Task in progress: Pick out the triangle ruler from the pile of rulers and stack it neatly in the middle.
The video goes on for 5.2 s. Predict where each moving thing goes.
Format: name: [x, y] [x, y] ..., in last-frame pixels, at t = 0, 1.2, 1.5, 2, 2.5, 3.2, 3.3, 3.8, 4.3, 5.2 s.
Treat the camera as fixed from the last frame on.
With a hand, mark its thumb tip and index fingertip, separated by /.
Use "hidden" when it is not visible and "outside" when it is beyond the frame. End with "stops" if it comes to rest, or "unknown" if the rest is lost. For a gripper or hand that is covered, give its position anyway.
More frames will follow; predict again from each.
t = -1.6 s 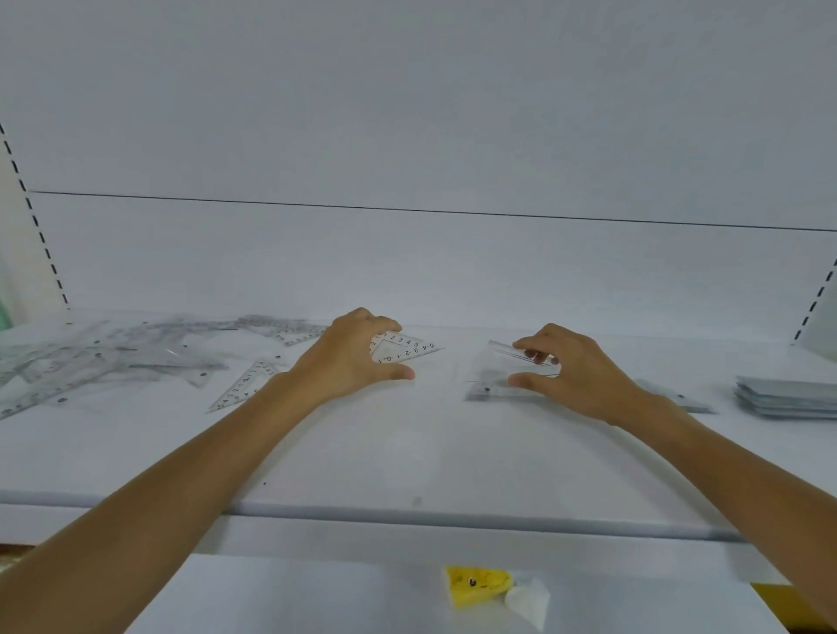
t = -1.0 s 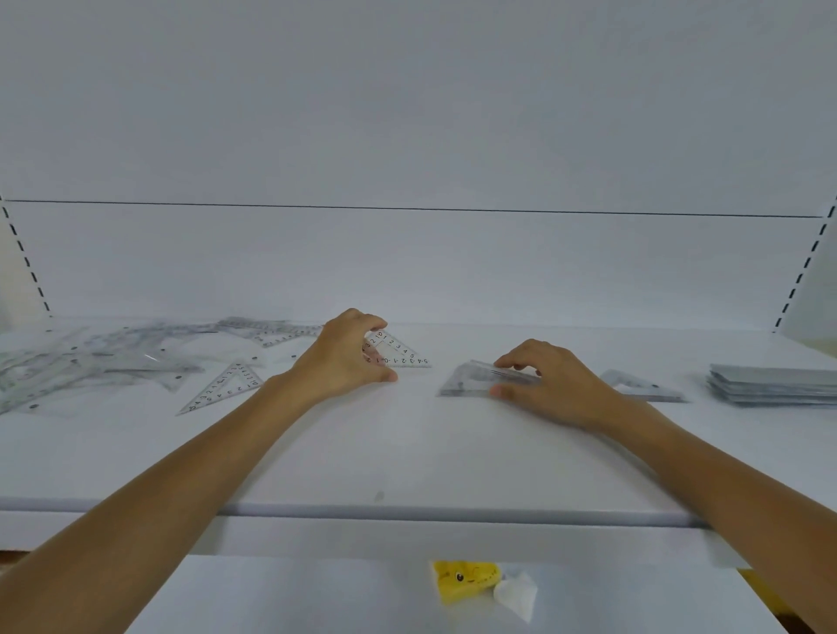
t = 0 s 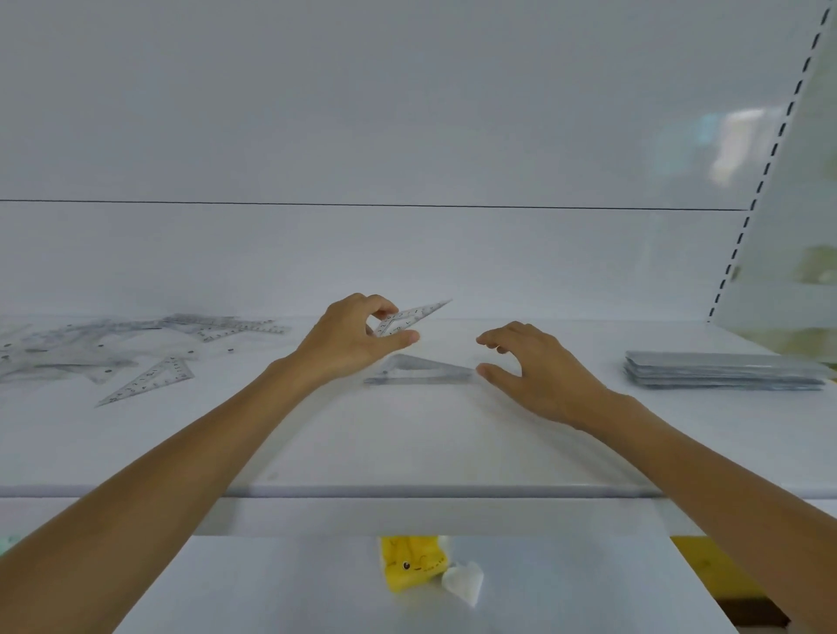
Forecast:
clear isosceles triangle ruler: [405, 318] [560, 370] [560, 372] hidden hidden hidden hidden hidden hidden [549, 371]
clear long triangle ruler: hidden hidden hidden hidden hidden [17, 356] [6, 351] outside [16, 271] [446, 288]
clear straight ruler: hidden hidden hidden hidden [166, 319] [196, 322] [194, 322] [186, 314] [207, 298] [566, 303]
left hand: [417, 333]/[402, 313] [572, 382]/[551, 350] [570, 376]/[548, 344] [390, 360]/[384, 344] [48, 369]/[60, 358] outside/[12, 345] outside/[7, 333] outside [1, 254]/[41, 245] [463, 293]/[448, 258]
right hand: [476, 359]/[473, 332] [610, 415]/[595, 410] [609, 414]/[594, 411] [438, 333]/[432, 316] [213, 320]/[215, 305] [211, 325]/[220, 318] [209, 325]/[215, 320] [199, 313]/[200, 314] [190, 305]/[186, 287] [567, 324]/[575, 292]

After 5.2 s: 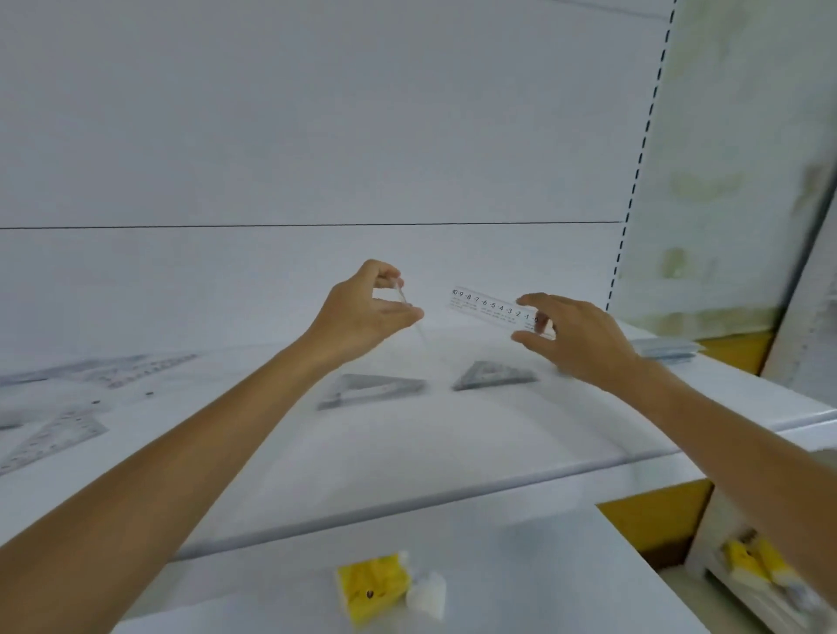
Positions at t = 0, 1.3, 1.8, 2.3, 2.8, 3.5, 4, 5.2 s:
clear long triangle ruler: [407, 306] [452, 338] [400, 347] [363, 369] [377, 383] [382, 385] stops
clear straight ruler: [502, 311] [577, 341] [619, 345] stops
left hand: [425, 309]/[405, 277] [461, 333]/[450, 333] [414, 344]/[407, 332] [383, 368]/[365, 341] [381, 390]/[368, 367] [242, 397]/[245, 382] outside outside
right hand: [515, 330]/[517, 301] [625, 347]/[607, 335] [568, 352]/[551, 334] [422, 452]/[404, 439] [423, 455]/[401, 441] [328, 385]/[319, 375] [90, 396]/[99, 380] [56, 356]/[53, 364]

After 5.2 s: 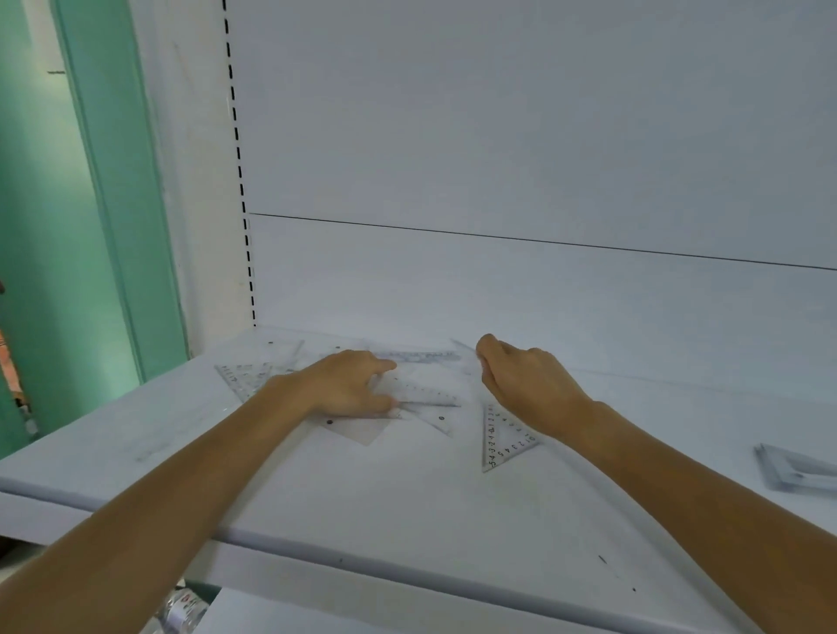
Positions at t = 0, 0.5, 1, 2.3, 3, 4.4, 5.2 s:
clear long triangle ruler: [408, 391] [466, 357] [669, 367] outside outside [833, 482] [833, 482]
clear isosceles triangle ruler: [471, 354] [571, 359] [738, 378] outside stops
left hand: [397, 400]/[399, 361] [458, 380]/[452, 351] [657, 394]/[636, 360] outside outside/[795, 409] [640, 446]/[602, 394] [328, 406]/[318, 391]
right hand: [495, 355]/[490, 362] [588, 365]/[592, 372] [784, 390]/[759, 379] outside outside [755, 421]/[733, 402] [416, 396]/[416, 368]

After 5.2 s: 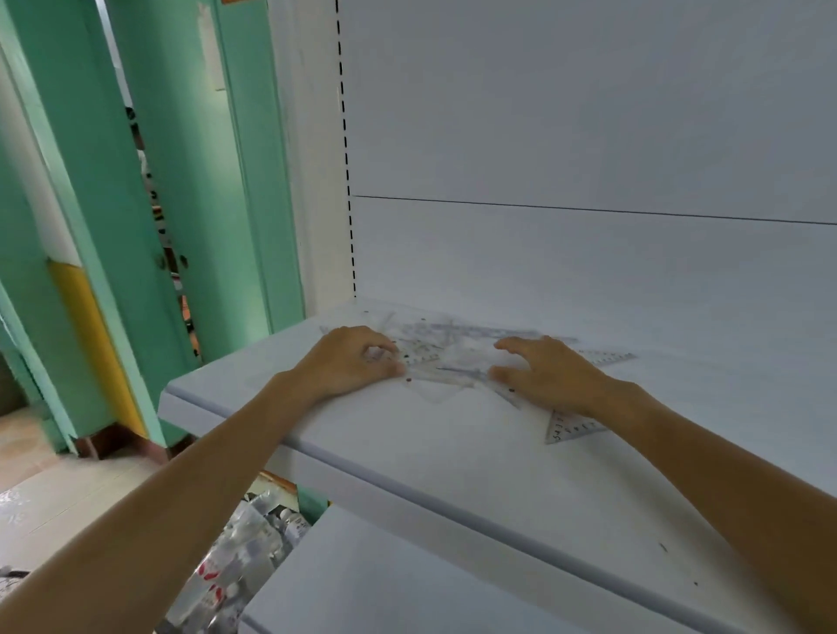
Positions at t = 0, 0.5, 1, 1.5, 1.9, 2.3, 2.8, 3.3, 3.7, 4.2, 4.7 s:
clear long triangle ruler: [413, 352] [409, 343] [439, 319] [591, 314] [798, 379] outside outside outside outside outside outside
clear isosceles triangle ruler: [477, 359] [478, 360] [511, 328] [703, 367] outside outside outside outside outside stops
left hand: [405, 367]/[399, 354] [401, 348]/[407, 347] [417, 325]/[441, 307] [571, 323]/[592, 283] [836, 420]/[783, 317] outside outside outside outside outside outside
right hand: [486, 367]/[491, 341] [497, 356]/[498, 356] [527, 339]/[533, 338] [709, 375]/[703, 326] outside outside outside outside outside outside outside

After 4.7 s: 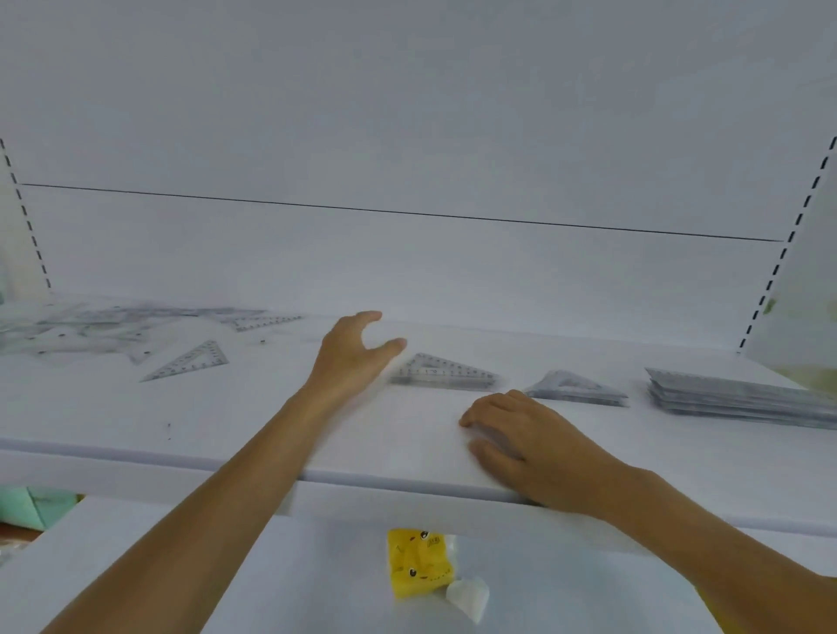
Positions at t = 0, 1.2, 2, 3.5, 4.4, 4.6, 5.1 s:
clear straight stencil ruler: hidden [46, 312] [92, 314] [187, 284] [615, 365] [624, 378] [578, 373]
clear straight stencil ruler: hidden [148, 310] [164, 310] [280, 310] [750, 351] [753, 373] [712, 378]
left hand: [400, 338]/[383, 314] [32, 310]/[42, 299] [83, 319]/[92, 299] [158, 286]/[191, 270] [640, 389]/[627, 350] [632, 402]/[639, 361] [593, 398]/[587, 364]
right hand: [466, 434]/[452, 418] [170, 310]/[165, 301] [185, 303]/[195, 307] [276, 321]/[292, 299] [783, 363]/[774, 345] [769, 383]/[758, 362] [735, 384]/[717, 369]

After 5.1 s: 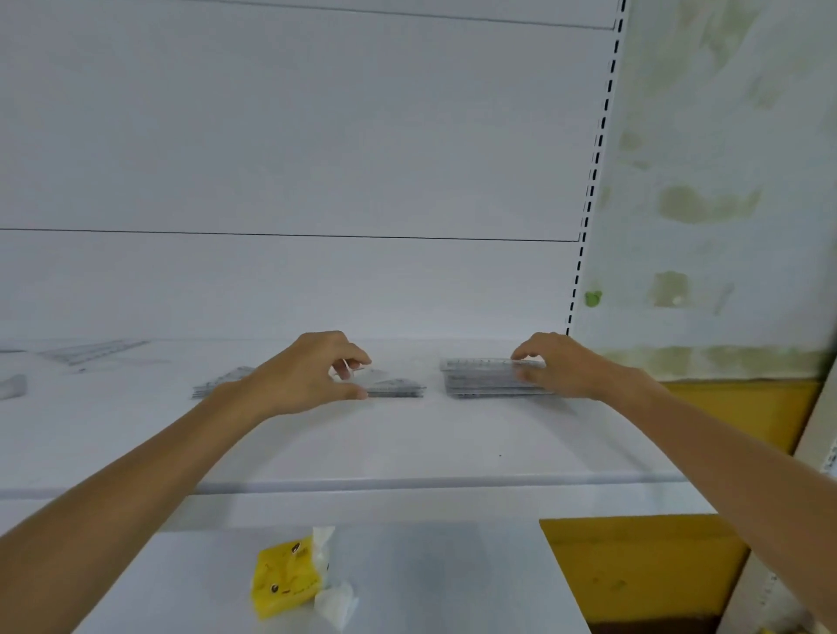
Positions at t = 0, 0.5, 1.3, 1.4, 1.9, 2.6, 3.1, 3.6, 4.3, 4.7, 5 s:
clear straight stencil ruler: [356, 371] [438, 336] [552, 370] [554, 370] [535, 372] hidden hidden hidden hidden hidden hidden
clear straight stencil ruler: [497, 365] [532, 379] [532, 379] [532, 379] [532, 379] hidden hidden hidden hidden hidden hidden
clear numbered triangle ruler: [92, 352] [92, 352] [92, 352] [92, 352] [92, 352] [92, 352] [92, 352] [59, 359] [14, 337] [69, 331] [120, 346]
left hand: [369, 392]/[372, 363] [421, 360]/[417, 335] [535, 379]/[532, 354] [536, 379]/[532, 356] [505, 357]/[503, 335] [98, 414]/[109, 400] outside outside outside outside outside
right hand: [515, 368]/[509, 356] [512, 417]/[508, 407] [517, 422]/[508, 407] [516, 422]/[508, 407] [520, 420]/[513, 413] [186, 300]/[183, 283] [45, 350]/[72, 328] [33, 361]/[62, 359] [29, 337]/outside [69, 325]/[41, 302] [95, 359]/[89, 317]

